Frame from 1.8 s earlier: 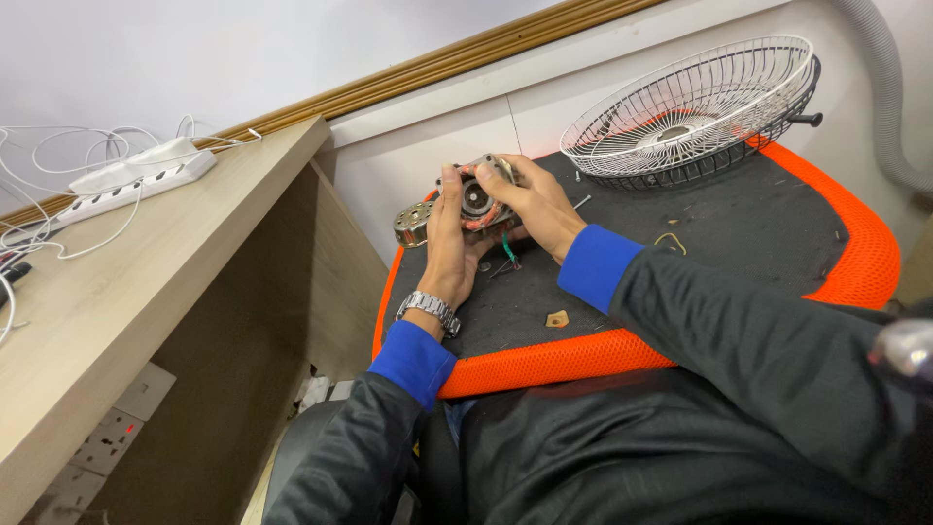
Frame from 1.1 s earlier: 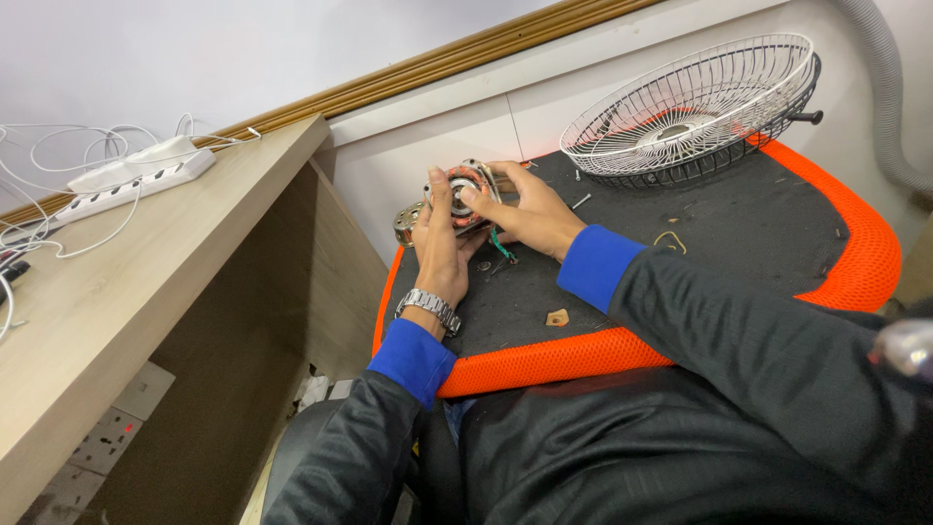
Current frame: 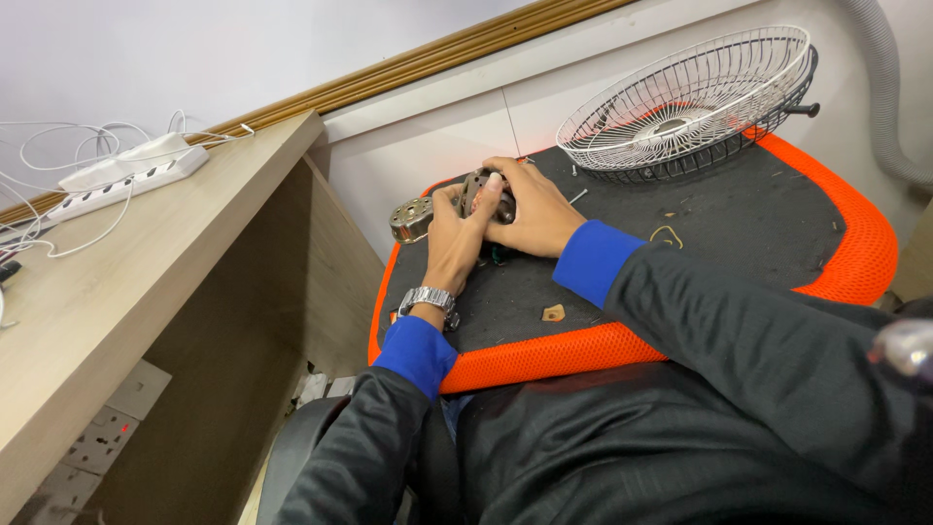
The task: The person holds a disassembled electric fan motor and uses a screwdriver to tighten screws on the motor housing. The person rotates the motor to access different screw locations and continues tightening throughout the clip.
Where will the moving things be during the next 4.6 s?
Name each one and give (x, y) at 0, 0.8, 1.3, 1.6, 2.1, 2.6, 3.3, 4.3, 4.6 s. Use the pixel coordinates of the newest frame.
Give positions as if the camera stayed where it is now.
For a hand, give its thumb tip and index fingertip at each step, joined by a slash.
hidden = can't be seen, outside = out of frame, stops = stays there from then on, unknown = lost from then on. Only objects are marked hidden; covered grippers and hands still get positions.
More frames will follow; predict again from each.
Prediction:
fan motor core with copper windings and shaft: (488, 198) (485, 208) (488, 207) (491, 198) (477, 191) (493, 174) (486, 178) (486, 185) (492, 178)
brass-tinted motor end cover: (411, 219) (418, 212) (407, 182) (417, 182) (428, 198) (467, 221) (474, 212) (472, 219) (480, 217)
left hand: (495, 184)/(467, 193) (448, 213)/(386, 200) (436, 178)/(377, 172) (428, 167)/(399, 173) (442, 182)/(408, 183) (464, 216)/(450, 196) (504, 214)/(463, 169) (505, 233)/(479, 178) (514, 229)/(479, 177)
right hand: (480, 229)/(489, 163) (493, 243)/(482, 160) (485, 250)/(491, 165) (481, 233)/(498, 176) (465, 209)/(490, 161) (482, 179)/(509, 154) (479, 180)/(497, 156) (476, 218)/(479, 157) (478, 206)/(486, 149)

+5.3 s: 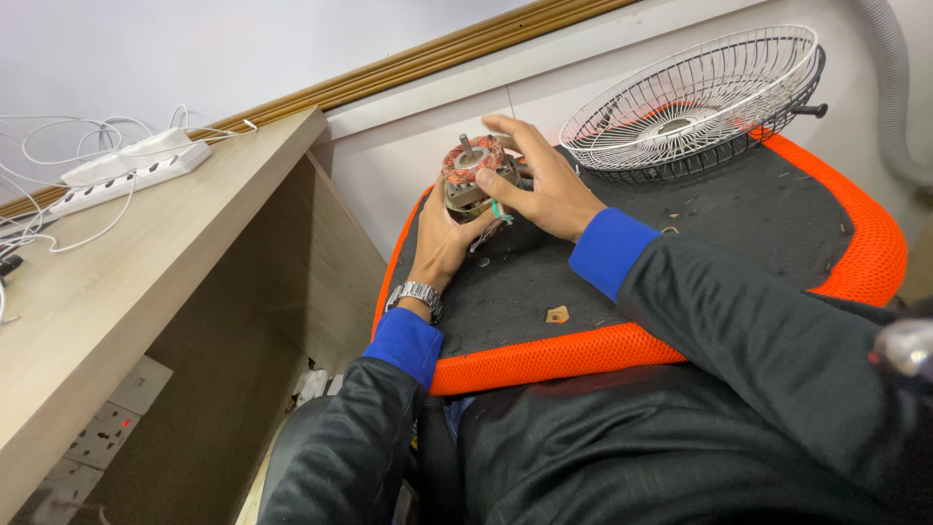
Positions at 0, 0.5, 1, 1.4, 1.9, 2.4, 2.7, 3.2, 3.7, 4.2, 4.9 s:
fan motor core with copper windings and shaft: (472, 171) (495, 178) (472, 168) (409, 166) (418, 177) (387, 180) (445, 184) (482, 192) (463, 194) stops
brass-tinted motor end cover: (471, 207) (487, 215) (469, 209) (415, 192) (423, 200) (401, 201) (445, 211) (474, 221) (456, 215) stops
silver vented motor end cover: hidden hidden (467, 226) (467, 226) (473, 224) (487, 165) (493, 140) (494, 148) (464, 167) (448, 172) (458, 169)
left hand: (500, 210)/(469, 172) (518, 227)/(493, 195) (491, 206)/(468, 177) (433, 184)/(407, 166) (432, 193)/(427, 181) (409, 189)/(393, 185) (464, 208)/(442, 185) (494, 231)/(469, 182) (478, 221)/(459, 186) (473, 216)/(444, 176) (490, 216)/(457, 181)
right hand: (484, 182)/(489, 125) (486, 185)/(481, 155) (482, 177)/(492, 124) (475, 230)/(485, 174) (467, 259)/(486, 189) (472, 174)/(500, 147) (496, 142)/(495, 130) (491, 147)/(495, 122) (468, 197)/(480, 133) (472, 201)/(476, 151) (483, 185)/(485, 157)

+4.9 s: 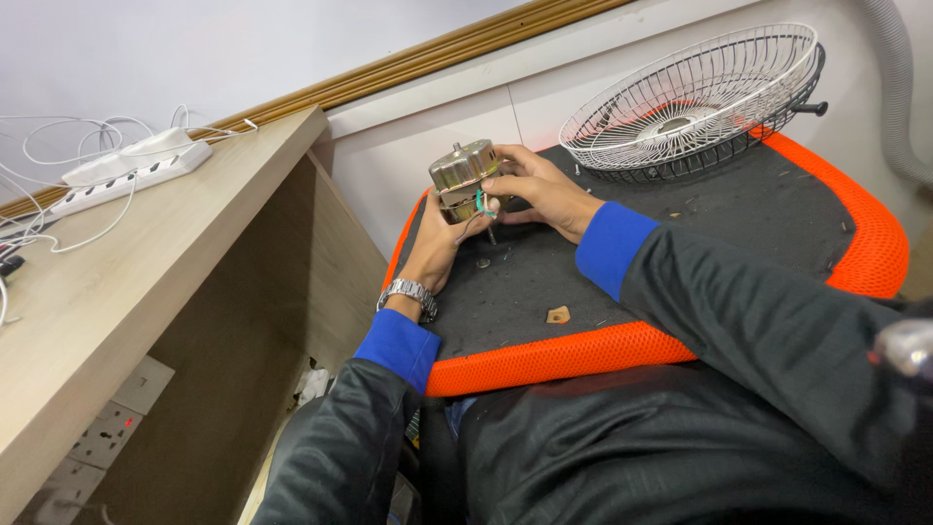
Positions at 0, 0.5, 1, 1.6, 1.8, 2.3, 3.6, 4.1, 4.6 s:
left hand: (494, 213)/(461, 178) (504, 219)/(470, 183) (503, 217)/(469, 183) (502, 222)/(472, 182) (502, 224)/(471, 180) (506, 222)/(472, 182) (496, 221)/(470, 173) (492, 224)/(467, 175) (457, 184)/(447, 149)
right hand: (487, 182)/(489, 154) (485, 188)/(487, 166) (482, 189)/(486, 163) (486, 171)/(490, 137) (474, 185)/(497, 129) (479, 184)/(495, 130) (484, 183)/(478, 149) (478, 189)/(474, 148) (470, 208)/(498, 126)

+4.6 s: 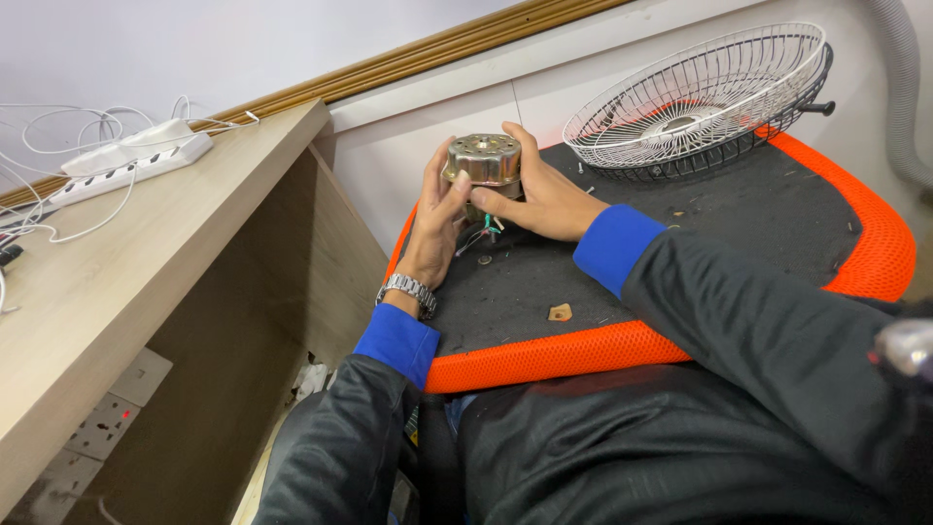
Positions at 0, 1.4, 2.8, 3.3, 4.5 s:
silver screw: (589, 190) hidden (517, 176) (520, 170) (502, 157)
right hand: (476, 202)/(504, 119) (563, 177)/(548, 167) (527, 179)/(519, 172) (528, 175)/(519, 155) (500, 153)/(502, 140)

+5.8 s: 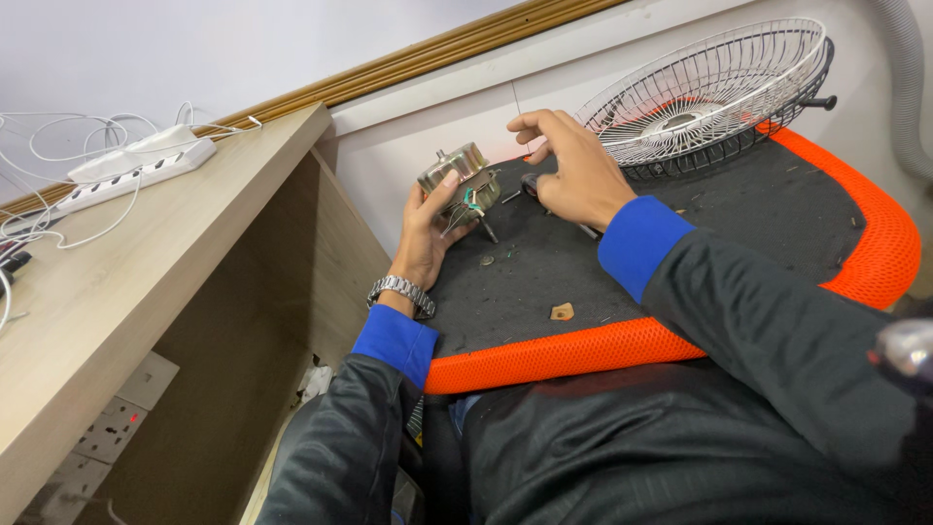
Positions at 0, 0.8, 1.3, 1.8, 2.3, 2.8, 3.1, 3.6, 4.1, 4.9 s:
fan motor core with copper windings and shaft: (461, 187) (450, 201) (439, 213) (459, 217) (442, 217) (454, 211) (454, 207) (455, 206) (455, 204) (437, 201)
brass-tinted motor end cover: (472, 200) (460, 208) (452, 219) (473, 222) (458, 220) (471, 214) (471, 209) (469, 210) (469, 207) (452, 202)
silver vented motor end cover: (452, 168) (434, 184) (423, 205) (441, 207) (423, 211) (436, 207) (436, 206) (438, 197) (436, 196) (419, 194)
left hand: (448, 178)/(450, 170) (434, 182)/(434, 189) (424, 195)/(418, 194) (449, 193)/(444, 181) (429, 191)/(428, 185) (421, 189)/(437, 178) (423, 188)/(436, 171) (425, 184)/(438, 178) (425, 187)/(440, 177) (446, 198)/(415, 178)
right hand: (551, 182)/(519, 131) (551, 134)/(545, 130) (505, 182)/(501, 164) (507, 204)/(479, 200) (503, 205)/(503, 198) (482, 162)/(486, 158) (485, 174)/(482, 164) (481, 182)/(480, 171) (515, 197)/(505, 192) (542, 202)/(531, 196)

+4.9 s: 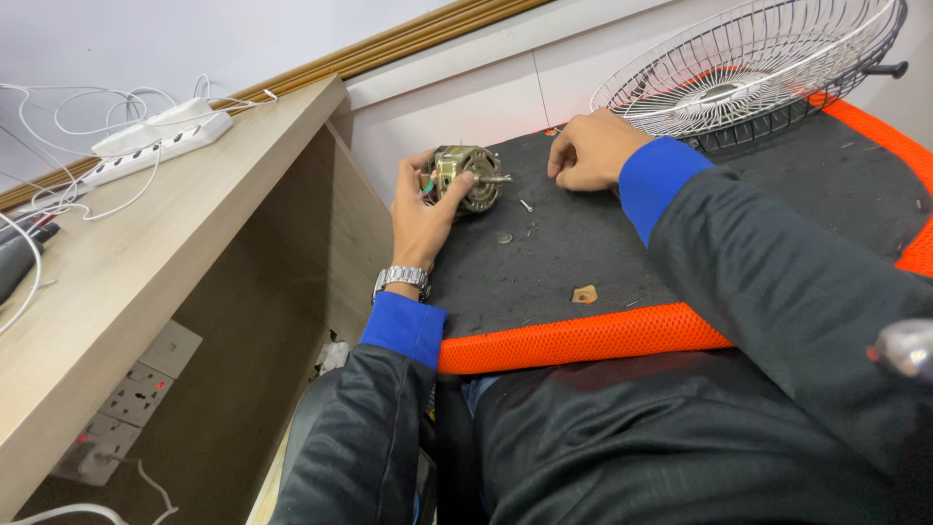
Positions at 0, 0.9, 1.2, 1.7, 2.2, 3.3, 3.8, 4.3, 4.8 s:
fan motor core with copper windings and shaft: (459, 178) (466, 176) (466, 176) (468, 175) (468, 175) (481, 179) stops
brass-tinted motor end cover: (475, 179) (481, 179) (482, 178) (483, 178) (483, 178) (495, 184) stops
silver vented motor end cover: (440, 171) (440, 174) (439, 173) (440, 173) (441, 173) (459, 173) stops
silver screw: (526, 206) (526, 206) (526, 206) (526, 206) (518, 205) (494, 154) (490, 157) (492, 158) hidden
left hand: (469, 175)/(436, 153) (489, 185)/(448, 148) (487, 182)/(448, 147) (488, 183)/(449, 146) (488, 183)/(450, 147) (507, 189)/(475, 145) (507, 189)/(474, 148) (507, 187)/(472, 148) (496, 181)/(464, 147)
right hand: (570, 180)/(559, 173) (549, 209)/(563, 202) (545, 210)/(557, 196) (532, 209)/(539, 194) (540, 207)/(547, 204) (501, 159)/(501, 155) (497, 154)/(512, 160) (500, 160)/(509, 158) (557, 156)/(560, 147)

